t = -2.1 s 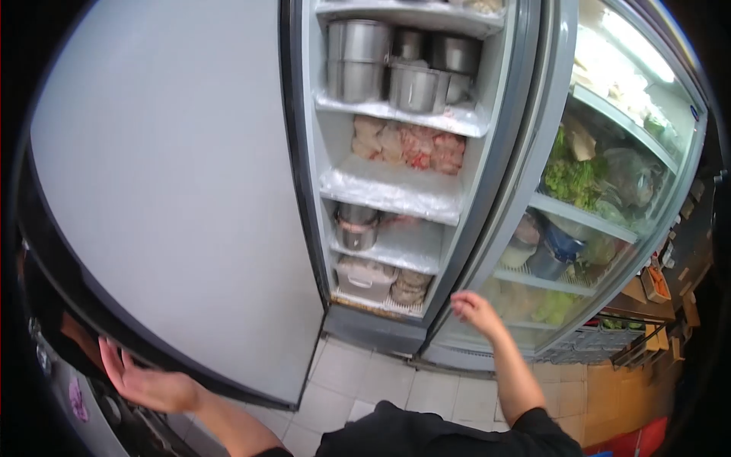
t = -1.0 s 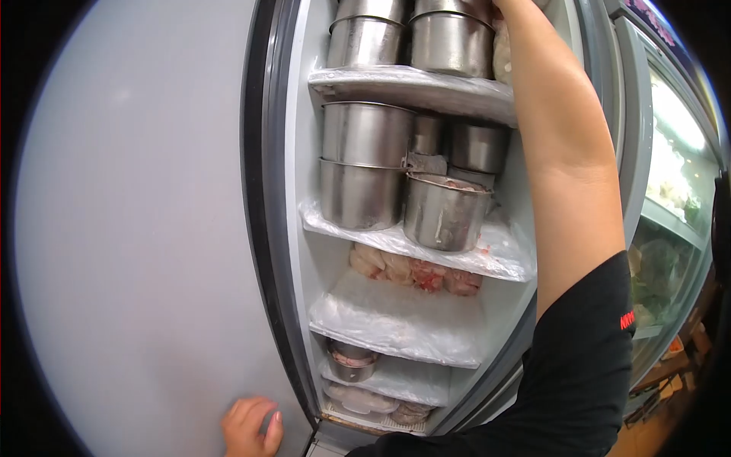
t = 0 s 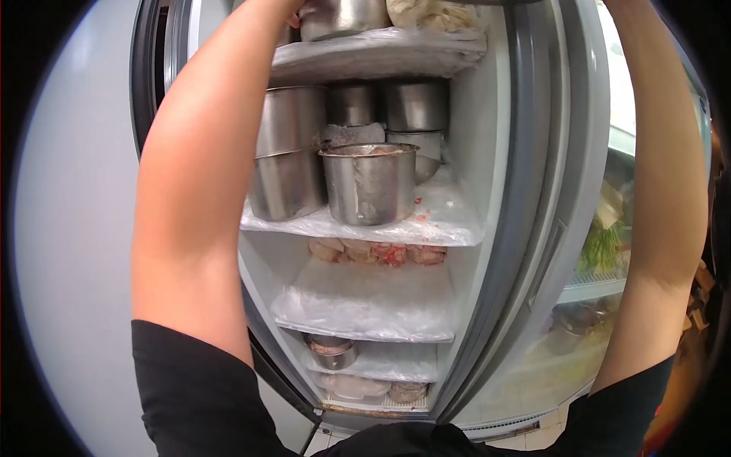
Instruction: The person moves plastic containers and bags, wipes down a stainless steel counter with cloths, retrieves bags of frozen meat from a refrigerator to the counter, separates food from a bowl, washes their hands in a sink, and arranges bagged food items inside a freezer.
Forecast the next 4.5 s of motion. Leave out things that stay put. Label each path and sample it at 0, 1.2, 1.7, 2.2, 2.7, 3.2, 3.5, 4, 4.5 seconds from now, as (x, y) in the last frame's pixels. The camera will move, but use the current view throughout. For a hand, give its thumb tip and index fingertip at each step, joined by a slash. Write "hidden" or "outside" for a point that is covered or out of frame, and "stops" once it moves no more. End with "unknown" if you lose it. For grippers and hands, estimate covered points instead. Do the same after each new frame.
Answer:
steel pot of pale food strips: hidden (439, 345) (374, 276) stops
steel pot of pale food strips: hidden (307, 310) (311, 291) (310, 290) stops
clear bag of pale food pieces: (432, 14) (432, 14) (432, 14) (432, 14) outside outside (442, 37) (484, 204) (407, 291)

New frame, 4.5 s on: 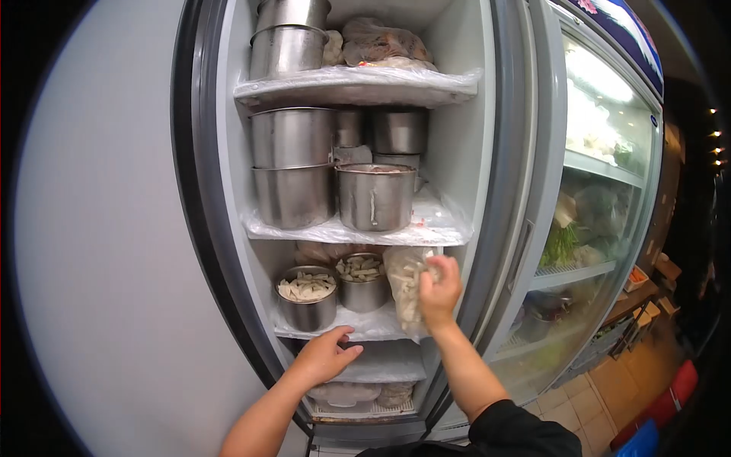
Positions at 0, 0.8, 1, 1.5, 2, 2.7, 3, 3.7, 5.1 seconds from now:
knotted plastic bag of frozen meat: (385, 43) (385, 43) (385, 43) (359, 40) (371, 33) (374, 33) (374, 33) (374, 33) (360, 38)
small colorful packet: (368, 64) (368, 64) (368, 64) (368, 64) (368, 64) (402, 59) (410, 49) (433, 70) hidden
left hand: (359, 350)/(349, 331) (328, 319)/(319, 302) (328, 318)/(318, 302) (324, 345)/(317, 333) (324, 353)/(318, 341) (330, 355)/(322, 342) (333, 359)/(326, 347) (325, 356)/(319, 348) (325, 362)/(319, 352)
right hand: (431, 273)/(431, 261) (438, 225)/(434, 207) (419, 32)/(423, 19) (372, 62)/(362, 31) (393, 44)/(389, 21) (378, 59)/(376, 53) (392, 38)/(392, 37) (435, 56)/(437, 52) (374, 21)/(379, 19)

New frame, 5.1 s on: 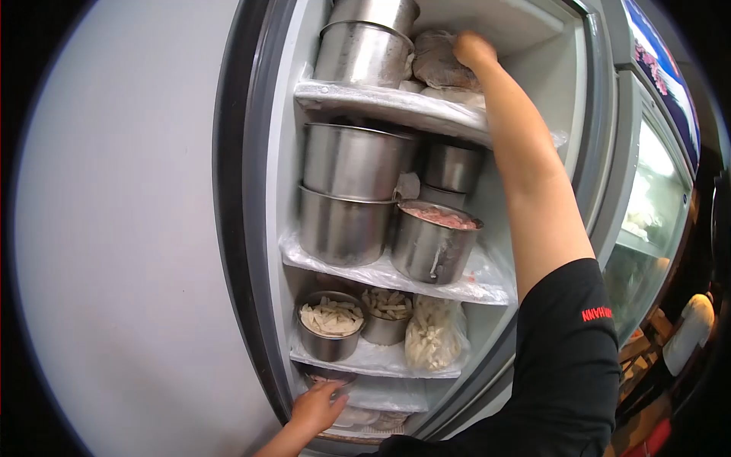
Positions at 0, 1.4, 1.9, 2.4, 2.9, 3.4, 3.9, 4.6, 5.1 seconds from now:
grey freezer door: (120, 234) (120, 234) (120, 234) (120, 234) (120, 234) (120, 234) (120, 234) (120, 234) (124, 377)
knotted plastic bag of frozen meat: (445, 62) (549, 220) (535, 231) (602, 253) (430, 387) outside hidden outside outside
left hand: (346, 399)/(340, 387) (481, 51)/(481, 92) (502, 113)/(446, 86) (396, 103)/(405, 79) (502, 419)/(436, 409) outside unknown
right hand: (457, 44)/(460, 43) (577, 107)/(580, 114) (564, 157)/(581, 147) (608, 196)/(597, 152) (413, 358)/(373, 345) outside unknown

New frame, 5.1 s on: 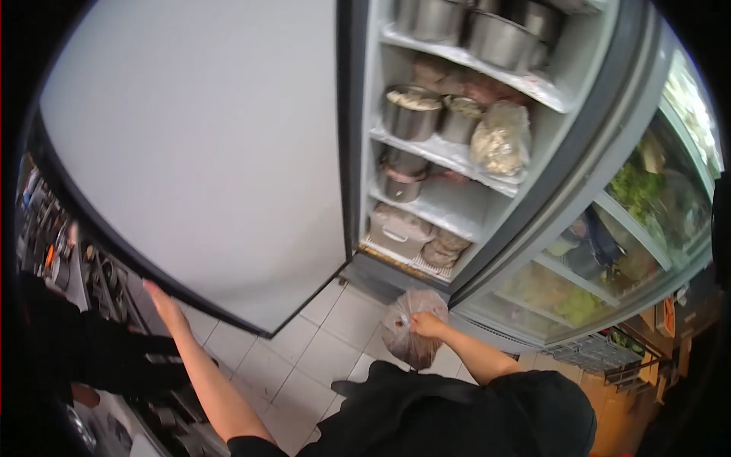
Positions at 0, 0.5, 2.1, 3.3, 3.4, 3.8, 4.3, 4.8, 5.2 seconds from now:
grey freezer door: (211, 143) (435, 159) hidden hidden hidden hidden hidden hidden hidden
knotted plastic bag of frozen meat: (413, 328) (485, 375) hidden hidden hidden hidden hidden hidden hidden
left hand: (146, 284)/(147, 276) (271, 383)/(240, 345) unknown
right hand: (409, 327)/(413, 325) (482, 380)/(486, 378) unknown

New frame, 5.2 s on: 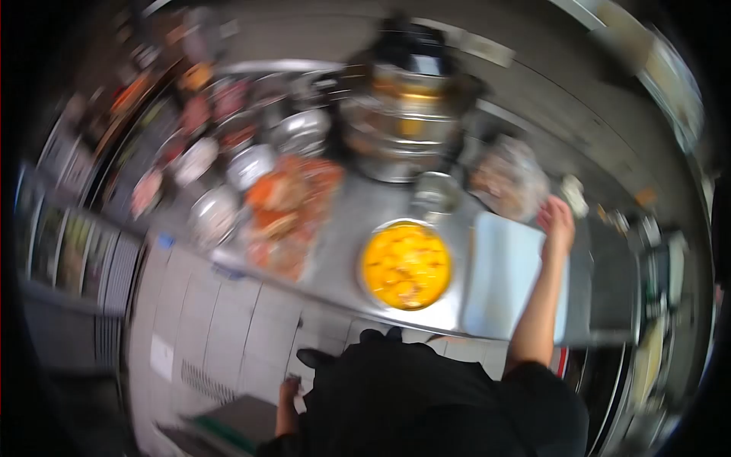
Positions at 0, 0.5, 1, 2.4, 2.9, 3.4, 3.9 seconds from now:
left hand: (300, 381)/(300, 382) (213, 358)/(214, 357) (180, 378)/(185, 383) unknown
right hand: (551, 202)/(549, 197) (202, 318)/(208, 321) (233, 294)/(235, 297) (113, 284)/(114, 285) (93, 278)/(94, 278) (73, 292)/(75, 293) unknown

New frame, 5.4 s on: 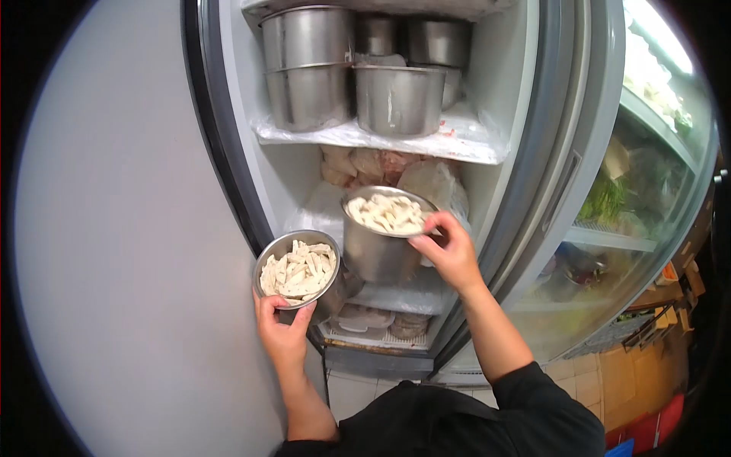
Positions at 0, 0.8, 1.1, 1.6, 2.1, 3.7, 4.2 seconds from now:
steel pot of pale food strips: (386, 233) outside outside hidden hidden outside outside
steel pot of pale food strips: (300, 275) (329, 223) (330, 215) stops
clear bag of pale food pieces: (436, 192) (436, 192) (436, 192) (423, 212) (420, 236) outside outside
left hand: (310, 304)/(286, 308) (337, 234)/(313, 232) (337, 226)/(314, 223) stops
right hand: (412, 239)/(427, 229) outside outside (427, 199)/(455, 173) (442, 199)/(443, 191) outside outside

